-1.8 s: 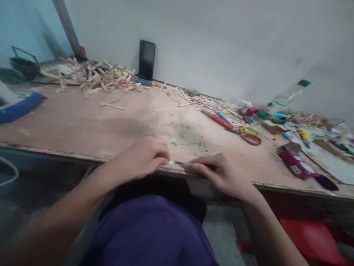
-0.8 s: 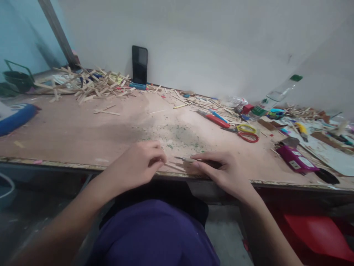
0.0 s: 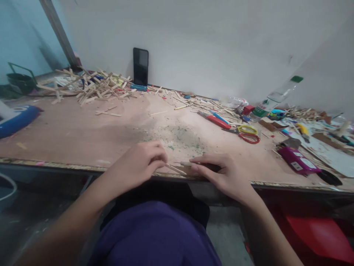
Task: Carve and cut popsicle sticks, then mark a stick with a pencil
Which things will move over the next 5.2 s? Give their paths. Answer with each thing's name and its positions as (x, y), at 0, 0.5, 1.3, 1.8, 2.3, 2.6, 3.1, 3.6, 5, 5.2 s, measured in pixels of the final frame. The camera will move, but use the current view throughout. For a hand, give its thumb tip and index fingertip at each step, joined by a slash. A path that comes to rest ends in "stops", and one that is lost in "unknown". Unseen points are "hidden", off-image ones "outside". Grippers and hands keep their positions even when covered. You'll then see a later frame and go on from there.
craft knife: (191, 165) (188, 167) (187, 170) (188, 170) (188, 170) (188, 170) (187, 171) (188, 168) stops
wooden popsicle stick: (175, 169) (176, 172) (176, 173) (177, 173) (177, 173) (177, 173) (176, 172) (177, 164) (173, 160) (173, 161)
left hand: (163, 161)/(164, 167) (164, 164)/(166, 170) (170, 165)/(165, 168) (169, 165)/(165, 168) (170, 165)/(165, 167) (168, 166)/(164, 168) (168, 165)/(165, 168) (166, 163)/(164, 165) (165, 169)/(175, 163) (166, 169)/(175, 162)
right hand: (189, 165)/(187, 165) (190, 169)/(185, 169) (187, 172)/(184, 171) (190, 173)/(183, 171) (188, 172)/(184, 171) (189, 173)/(185, 170) (187, 173)/(183, 171) (191, 166)/(186, 169) (188, 168)/(180, 170) (188, 168)/(180, 170)

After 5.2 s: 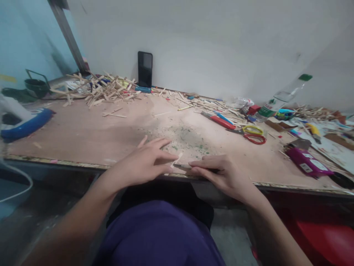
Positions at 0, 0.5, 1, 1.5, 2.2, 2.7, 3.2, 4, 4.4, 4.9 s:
craft knife: (191, 168) (187, 170) (190, 168) (190, 168) (189, 168) (192, 164) (198, 155) (204, 149) (202, 148) (193, 159)
wooden popsicle stick: (176, 160) (174, 162) (175, 162) (174, 161) (173, 162) (163, 151) (168, 151) (166, 156) (167, 157) (171, 157)
left hand: (169, 168)/(178, 162) (171, 170)/(178, 161) (171, 170)/(177, 161) (172, 171)/(176, 160) (172, 172)/(175, 160) (165, 147)/(165, 143) (167, 153)/(165, 150) (164, 153)/(159, 156) (159, 152)/(153, 152) (167, 155)/(161, 156)
right hand: (191, 167)/(183, 169) (190, 170)/(180, 168) (193, 168)/(185, 169) (192, 169)/(183, 170) (191, 170)/(183, 169) (191, 163)/(188, 167) (198, 155)/(197, 154) (206, 147)/(203, 148) (202, 147)/(201, 147) (192, 157)/(193, 162)

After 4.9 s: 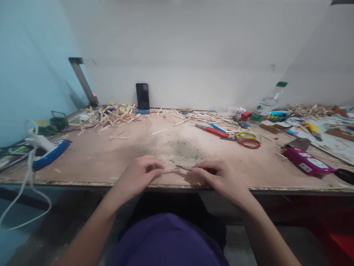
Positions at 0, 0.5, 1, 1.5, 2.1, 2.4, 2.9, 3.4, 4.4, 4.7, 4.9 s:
craft knife: (192, 170) (191, 173) (196, 160) (191, 164) stops
wooden popsicle stick: (170, 171) (172, 171) (170, 167) (173, 175) (181, 162) (183, 156) (194, 151) (190, 148) (192, 152) (183, 159) (182, 162)
wooden popsicle stick: (118, 134) (118, 134) (118, 134) hidden hidden hidden (117, 134) (160, 161) (171, 167) (172, 167) (177, 168)
left hand: (167, 169)/(161, 171) (169, 169)/(164, 170) (167, 168)/(164, 165) (168, 173)/(166, 172) (152, 158)/(149, 155) (121, 137)/(117, 132) (126, 131)/(123, 128) (162, 156)/(160, 159) (173, 166)/(170, 174) (175, 168)/(169, 177) (178, 171)/(171, 178)
right hand: (188, 169)/(191, 174) (188, 171)/(190, 173) (192, 161)/(194, 156) (185, 173)/(182, 185) (192, 167)/(189, 176) (189, 162)/(191, 168) (194, 156)/(194, 159) (191, 159)/(192, 162) (188, 172)/(190, 168) (185, 178)/(187, 173) (183, 181)/(186, 176)

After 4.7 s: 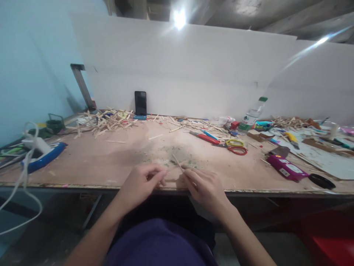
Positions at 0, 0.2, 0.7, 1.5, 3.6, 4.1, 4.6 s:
wooden popsicle stick: (178, 163) (177, 166) (177, 167) (181, 160) (191, 156) stops
wooden popsicle stick: (168, 171) (172, 172) (174, 173) (143, 164) (128, 151) (130, 152) hidden
thin wooden stick: (116, 142) (116, 142) (116, 142) (116, 142) (141, 165) (144, 161) (147, 155)
left hand: (170, 171)/(164, 180) (173, 174)/(166, 181) (176, 178)/(168, 181) (137, 163)/(134, 160) (126, 155)/(128, 157) (125, 156)/(127, 158) unknown
right hand: (179, 181)/(181, 176) (178, 184)/(180, 180) (180, 181)/(182, 175) (187, 171)/(188, 175) (149, 167)/(149, 158) unknown

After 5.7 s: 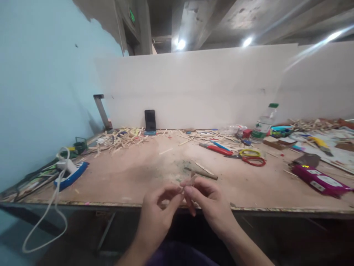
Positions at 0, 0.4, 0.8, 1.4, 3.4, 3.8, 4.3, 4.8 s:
wooden popsicle stick: (185, 186) (196, 175) (195, 177) (194, 178) (226, 214) (190, 159) (176, 170) (176, 175)
thin wooden stick: (184, 188) (194, 170) (195, 171) (194, 173) (206, 234) (196, 155) (189, 166) (189, 176)
left hand: (182, 193)/(179, 195) (139, 226)/(142, 249) (145, 231)/(143, 244) (159, 196)/(158, 250) outside (185, 171)/(183, 166) (178, 177)/(172, 176) (178, 180)/(173, 178)
right hand: (183, 183)/(179, 189) (191, 175)/(194, 183) (189, 177)/(193, 185) (188, 178)/(190, 183) (209, 220)/(193, 220) (186, 158)/(183, 162) (184, 171)/(182, 172) (181, 182)/(181, 187)

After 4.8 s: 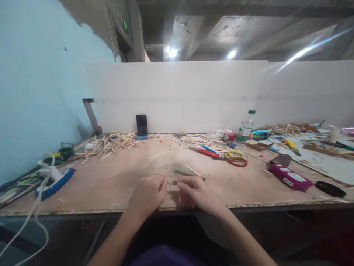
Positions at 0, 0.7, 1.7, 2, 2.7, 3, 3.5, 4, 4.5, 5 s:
wooden popsicle stick: (194, 171) (194, 171) (192, 170) (192, 171) (193, 163) (192, 172) (190, 172) (189, 173) stops
wooden popsicle stick: (168, 179) (174, 179) (167, 178) (167, 179) (175, 179) (179, 180) (180, 181) stops
thin wooden stick: (176, 179) (175, 184) (169, 201) stops
left hand: (169, 184)/(164, 182) (172, 191)/(167, 188) (169, 186)/(165, 183) (170, 184)/(165, 181) (176, 190)/(172, 187) (177, 191)/(173, 187) (177, 193)/(173, 189) (176, 194)/(172, 190) (174, 195)/(169, 192) (176, 196)/(171, 193)
right hand: (171, 185)/(172, 190) (170, 184)/(171, 185) (194, 173)/(197, 170) (193, 172)/(196, 169) (191, 171)/(189, 171) (189, 176)/(188, 175) (189, 178)/(189, 177) (188, 180)/(188, 179) (187, 183)/(188, 183) (186, 185)/(185, 185)

